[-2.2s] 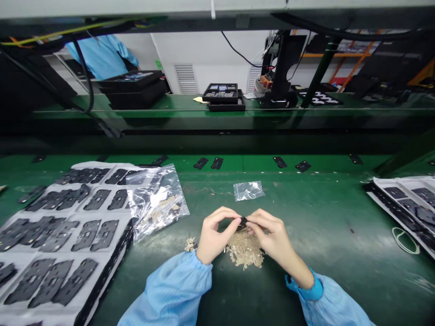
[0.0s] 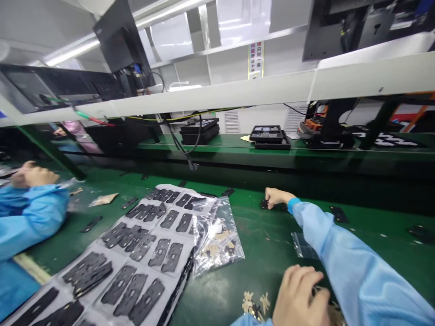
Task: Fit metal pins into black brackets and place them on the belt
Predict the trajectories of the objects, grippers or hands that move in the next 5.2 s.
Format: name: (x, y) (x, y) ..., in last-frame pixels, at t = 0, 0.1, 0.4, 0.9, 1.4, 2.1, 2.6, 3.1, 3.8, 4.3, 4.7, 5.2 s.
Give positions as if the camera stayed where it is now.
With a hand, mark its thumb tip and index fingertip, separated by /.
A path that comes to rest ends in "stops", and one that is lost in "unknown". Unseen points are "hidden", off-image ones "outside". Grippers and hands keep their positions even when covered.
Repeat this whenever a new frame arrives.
black bracket: (265, 204) (262, 204) (258, 198) (263, 221) (333, 319) outside (270, 303) (268, 302) (363, 304) (334, 291) (327, 290) (324, 290)
black bracket: (281, 206) (281, 206) (275, 215) (262, 233) stops
left hand: (322, 294)/(329, 288) (324, 294)/(329, 292) (326, 298)/(327, 295) (288, 260)/(300, 274) (298, 263)/(303, 261) (338, 311)/outside (267, 304)/(262, 301) (262, 293)/(262, 304) (335, 296)/(325, 282) (324, 292)/(322, 302) (319, 294)/(319, 301) (317, 295)/(318, 303)
right hand: (261, 196)/(261, 194) (263, 198)/(263, 197) (262, 202)/(264, 202) (269, 223)/(268, 222) (323, 278)/(307, 267) (325, 296)/(312, 280) (320, 293)/(309, 290) (322, 291)/(311, 295) (342, 296)/(332, 287) (329, 290)/(330, 292) (328, 295)/(323, 301) (327, 296)/(322, 301)

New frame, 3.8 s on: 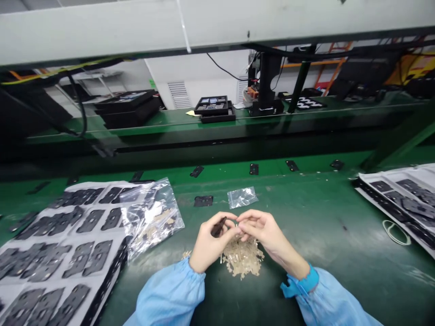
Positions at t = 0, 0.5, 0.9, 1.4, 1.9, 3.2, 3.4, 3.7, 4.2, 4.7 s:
black bracket: (218, 228) (220, 230) (221, 231) (221, 232) (220, 232) (217, 227) (219, 227) (219, 231) (219, 232) (227, 236)
left hand: (239, 228)/(237, 221) (236, 228)/(235, 235) (234, 230)/(233, 235) (233, 232)/(233, 237) (233, 231)/(232, 236) (231, 228)/(230, 228) (233, 227)/(232, 228) (235, 227)/(236, 230) (230, 229)/(233, 235) (231, 234)/(234, 241)
right hand: (240, 226)/(238, 222) (238, 225)/(240, 226) (238, 228)/(235, 234) (238, 230)/(235, 234) (238, 230)/(233, 234) (250, 237)/(236, 240) (243, 228)/(237, 231) (237, 226)/(238, 229) (238, 228)/(237, 233) (243, 301)/(234, 309)

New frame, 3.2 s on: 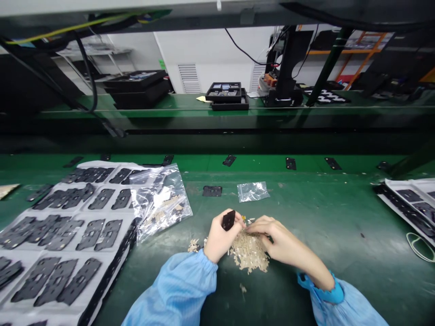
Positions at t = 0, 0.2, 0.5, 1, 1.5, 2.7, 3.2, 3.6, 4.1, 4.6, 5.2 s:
black bracket: (228, 220) (229, 220) (231, 225) (230, 225) (237, 229) (226, 223) (227, 224) (226, 211) (230, 210) stops
left hand: (243, 222)/(242, 223) (244, 222)/(244, 222) (247, 222)/(248, 225) (242, 223)/(245, 230) (242, 228)/(244, 235) (243, 220)/(247, 218) (240, 219)/(242, 215) (228, 212)/(228, 208) (233, 212)/(230, 205) stops
right hand: (262, 233)/(247, 235) (255, 224)/(249, 226) (250, 222)/(250, 224) (251, 223)/(250, 229) (254, 299)/(243, 304) (250, 217)/(248, 217) (250, 216)/(251, 219) (252, 224)/(244, 224) (254, 221)/(243, 219) stops

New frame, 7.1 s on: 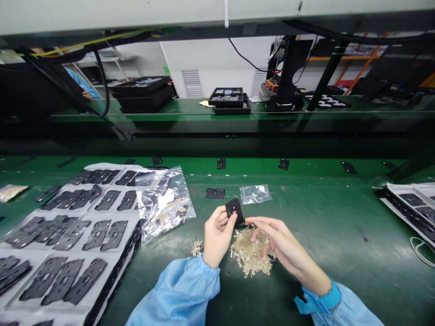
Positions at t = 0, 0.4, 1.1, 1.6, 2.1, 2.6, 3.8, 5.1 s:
black bracket: (235, 212) (235, 213) (236, 214) (237, 216) (238, 218) (239, 219) (246, 228) (290, 165)
left hand: (237, 214)/(235, 208) (238, 215)/(236, 210) (240, 216)/(238, 210) (241, 217)/(240, 211) (242, 218)/(241, 211) (242, 219)/(241, 211) (247, 230)/(251, 231) (244, 228)/(254, 223)
right hand: (257, 221)/(247, 221) (256, 222)/(247, 222) (257, 221)/(249, 222) (248, 224)/(249, 224) (249, 228)/(249, 227) (253, 226)/(247, 221) (266, 232)/(251, 232) (316, 153)/(314, 153)

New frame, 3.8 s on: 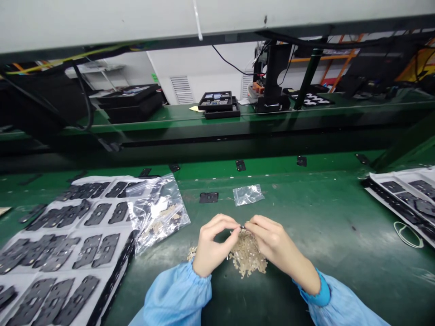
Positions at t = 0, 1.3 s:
black bracket: (239, 228) (280, 164)
left hand: (238, 230)/(243, 231) (237, 228)/(246, 223)
right hand: (257, 231)/(243, 232) (303, 150)/(302, 150)

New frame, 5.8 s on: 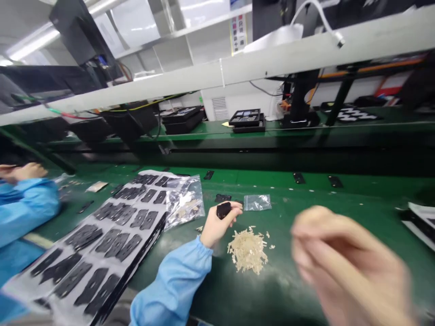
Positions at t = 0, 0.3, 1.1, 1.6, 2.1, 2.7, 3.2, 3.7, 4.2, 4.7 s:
black bracket: (224, 210) (234, 219) (231, 223) (234, 229) (235, 230) (231, 225) (234, 228) (235, 232) (234, 230) (236, 235)
left hand: (240, 209)/(241, 208) (250, 220)/(250, 225) (244, 224)/(245, 229) (244, 229)/(245, 232) (245, 228)/(246, 232) (243, 225)/(242, 227) (246, 228)/(246, 230) (245, 230)/(247, 231) (240, 231)/(244, 235) (245, 231)/(248, 230)
right hand: (300, 249)/(294, 239) (250, 218)/(249, 219) (249, 226)/(246, 227) (250, 230)/(245, 231) (250, 228)/(245, 231) (254, 234)/(244, 235) (248, 226)/(248, 229) (248, 229)/(246, 232) (258, 218)/(259, 220) (251, 223)/(253, 226)

